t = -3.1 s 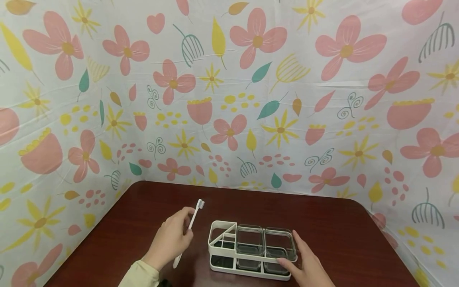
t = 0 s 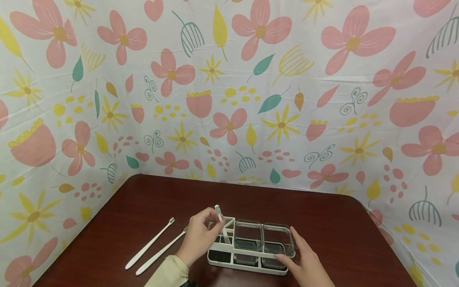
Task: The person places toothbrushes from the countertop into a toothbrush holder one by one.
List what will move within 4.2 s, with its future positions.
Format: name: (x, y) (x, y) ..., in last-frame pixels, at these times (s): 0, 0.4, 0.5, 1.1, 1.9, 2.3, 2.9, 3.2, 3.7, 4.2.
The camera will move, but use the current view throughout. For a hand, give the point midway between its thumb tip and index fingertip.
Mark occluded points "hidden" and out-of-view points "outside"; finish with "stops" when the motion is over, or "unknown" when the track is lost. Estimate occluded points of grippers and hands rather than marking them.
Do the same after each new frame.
left hand: (231, 221) (231, 224) (231, 224) (231, 224) (225, 216) (212, 213) (189, 228) (182, 235) (181, 241) (177, 246)

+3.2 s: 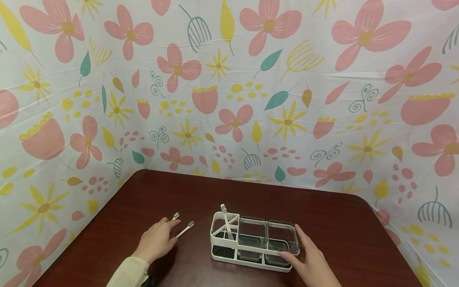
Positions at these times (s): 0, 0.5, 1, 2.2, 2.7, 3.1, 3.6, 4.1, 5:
white toothbrush: (174, 238) (174, 238) (174, 238) (169, 239) (169, 242) (170, 241) (172, 230) (177, 221) (195, 213)
left hand: (186, 230) (186, 237) (182, 241) (179, 241) (180, 242) (180, 240) (187, 224) (192, 214) (203, 196)

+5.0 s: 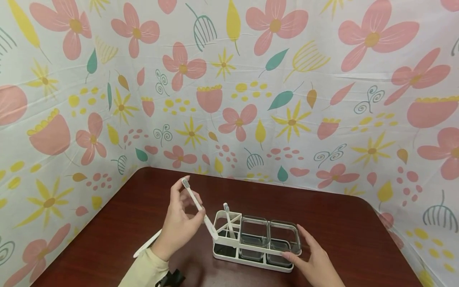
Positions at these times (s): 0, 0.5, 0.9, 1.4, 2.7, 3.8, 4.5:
white toothbrush: (200, 209) (211, 209) (218, 213) (225, 220) (228, 229) stops
left hand: (205, 194) (215, 195) (226, 200) (234, 206) (236, 216) (232, 216) (229, 214)

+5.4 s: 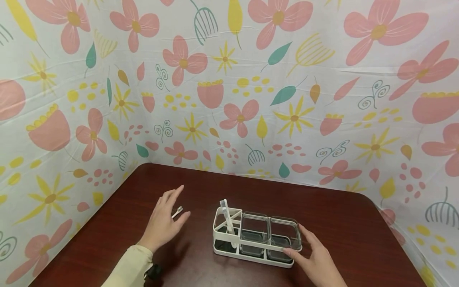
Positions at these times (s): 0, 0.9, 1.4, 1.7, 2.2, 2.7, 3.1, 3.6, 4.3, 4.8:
white toothbrush: (161, 228) (161, 228) (161, 228) (161, 228) (161, 228) (162, 228) (164, 227) (166, 224) (180, 211) (186, 207)
left hand: (194, 199) (173, 221) (173, 224) (174, 225) (174, 225) (174, 226) (177, 221) (182, 215) (191, 203) (194, 200)

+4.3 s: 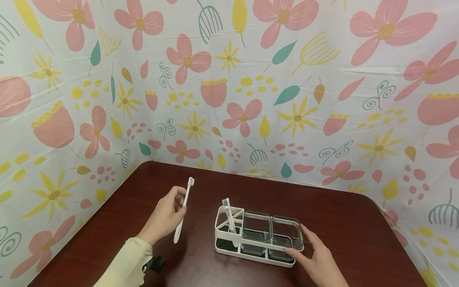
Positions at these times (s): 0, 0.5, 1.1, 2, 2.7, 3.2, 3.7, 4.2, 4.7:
white toothbrush: (184, 210) (190, 206) (203, 202) (219, 209) (227, 216) (231, 222) stops
left hand: (193, 201) (196, 199) (209, 196) (227, 207) (234, 213) (237, 223) (236, 227) stops

